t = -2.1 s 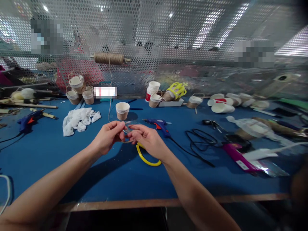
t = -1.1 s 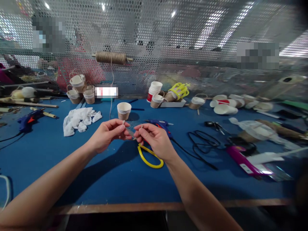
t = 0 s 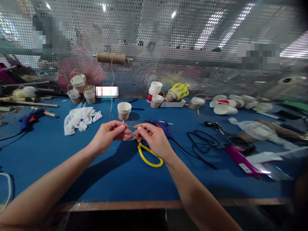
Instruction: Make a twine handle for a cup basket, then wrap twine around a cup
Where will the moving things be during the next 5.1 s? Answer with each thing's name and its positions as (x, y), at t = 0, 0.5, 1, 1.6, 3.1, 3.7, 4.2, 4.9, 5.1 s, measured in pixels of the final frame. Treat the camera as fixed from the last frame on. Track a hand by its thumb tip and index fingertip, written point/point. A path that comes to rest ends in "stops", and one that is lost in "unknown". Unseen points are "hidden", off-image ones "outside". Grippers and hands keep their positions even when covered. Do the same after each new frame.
short piece of twine: (130, 139) (128, 139) (124, 137) (122, 135) (116, 123) (115, 129) (115, 132) stops
blue hot glue gun: (163, 126) (163, 126) (163, 126) (163, 126) (160, 123) (156, 127) (149, 134) stops
left hand: (127, 126)/(127, 127) (123, 124)/(124, 125) (124, 135)/(125, 134) (122, 134)/(124, 134) (116, 129)/(119, 131) (115, 132)/(117, 131) (114, 134)/(119, 134) stops
right hand: (138, 127)/(135, 129) (139, 126)/(137, 129) (132, 129)/(132, 131) (130, 131)/(131, 133) (161, 127)/(162, 125) (146, 133)/(143, 131) (140, 140)/(141, 140) (142, 139)/(145, 142) (143, 141)/(143, 139)

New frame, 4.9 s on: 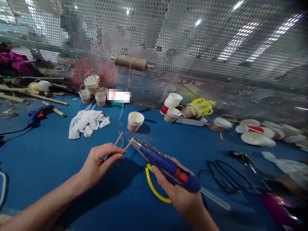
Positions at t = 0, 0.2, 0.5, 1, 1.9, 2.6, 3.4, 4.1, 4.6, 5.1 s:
short piece of twine: (123, 151) (124, 151) (124, 151) (124, 151) (123, 152) (124, 152) (117, 148) (118, 151) stops
blue hot glue gun: (168, 167) (169, 168) (170, 168) (170, 168) (168, 171) (171, 171) (178, 170) (169, 173) (168, 174) (171, 174)
left hand: (122, 155)/(128, 154) (122, 154)/(128, 155) (121, 155)/(127, 155) (121, 155)/(126, 155) (121, 155)/(125, 155) (121, 155)/(127, 155) (111, 138)/(112, 140) (114, 141)/(114, 142) stops
right hand: (154, 167)/(157, 172) (154, 169)/(154, 167) (155, 166)/(157, 171) (157, 167)/(157, 170) (155, 170)/(155, 169) (155, 169)/(156, 168) (159, 169)/(156, 170) (153, 170)/(152, 166) (155, 169)/(152, 169) (155, 170)/(156, 167)

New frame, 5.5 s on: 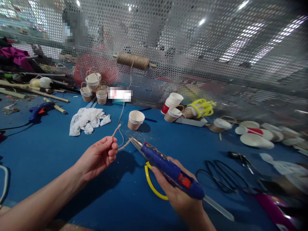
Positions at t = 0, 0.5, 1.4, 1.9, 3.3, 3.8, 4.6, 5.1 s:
left hand: (113, 139)/(115, 140) (114, 140)/(115, 141) (114, 140)/(116, 141) (115, 140)/(115, 141) (115, 140)/(116, 142) (114, 141)/(115, 141) (115, 144)/(117, 143) (117, 145)/(117, 143)
right hand: (157, 166)/(157, 167) (157, 165)/(156, 168) (155, 167)/(155, 168) (153, 168)/(155, 171) (152, 170)/(153, 169) (152, 168)/(154, 166) (151, 171)/(151, 166) (155, 169)/(154, 165)

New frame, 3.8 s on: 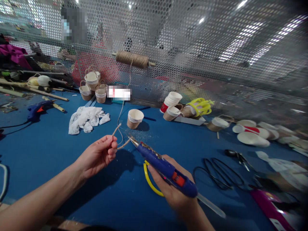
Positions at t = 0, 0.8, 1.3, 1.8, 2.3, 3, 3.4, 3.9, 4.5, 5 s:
short piece of twine: (118, 148) (119, 149) (119, 149) (118, 149) (118, 149) (114, 137) (120, 141) (139, 126) (142, 101) (139, 104)
blue hot glue gun: (166, 169) (166, 171) (172, 169) (171, 167) (171, 161) (173, 137) (174, 134) (175, 139) stops
left hand: (113, 139)/(115, 139) (115, 142)/(116, 141) (116, 143)/(116, 141) (117, 142)/(116, 141) (116, 140)/(116, 141) (110, 129)/(113, 131) (119, 128)/(120, 134) (138, 123)/(129, 135) (138, 104)/(135, 104) (136, 106)/(134, 107)
right hand: (151, 166)/(153, 163) (150, 168)/(150, 163) (154, 166)/(152, 163) (153, 166)/(150, 166) (153, 163)/(148, 163) (166, 137)/(167, 145) (170, 137)/(171, 136) (168, 126)/(167, 127) (145, 106)/(145, 107) (142, 107)/(141, 109)

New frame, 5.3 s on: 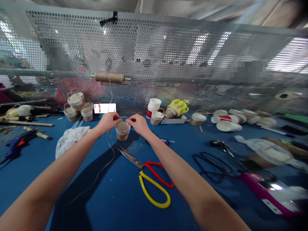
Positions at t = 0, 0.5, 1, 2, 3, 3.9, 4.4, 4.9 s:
short piece of twine: (124, 117) (123, 118) (123, 119) (123, 119) (124, 120) (144, 157) (147, 179) (143, 178)
twine-wrapped paper cup with white trim: (123, 131) (123, 131) (123, 131) (123, 131) (123, 131) (129, 192) (131, 200) (132, 187)
left hand: (121, 120)/(119, 122) (120, 121)/(119, 123) (120, 122)/(119, 123) (119, 123)/(118, 124) (124, 137)/(118, 126) (116, 218)/(139, 186) outside/(137, 180) (132, 209)/(130, 193)
right hand: (127, 120)/(127, 122) (127, 121)/(127, 123) (128, 122)/(128, 123) (127, 123)/(127, 123) (127, 124)/(129, 123) (128, 160)/(125, 157) (133, 174)/(128, 176) (140, 168)/(136, 171)

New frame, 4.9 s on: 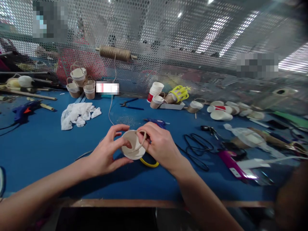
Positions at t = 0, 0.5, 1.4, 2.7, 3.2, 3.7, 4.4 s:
short piece of twine: (143, 141) (141, 142) (139, 144) (140, 148) (140, 148) (139, 145) (141, 145)
left hand: (132, 161)/(131, 149) (131, 157)/(132, 150) (130, 156)/(130, 154) (129, 157)/(130, 157) (128, 156)/(129, 158) (128, 153)/(127, 156) (128, 152)/(128, 155)

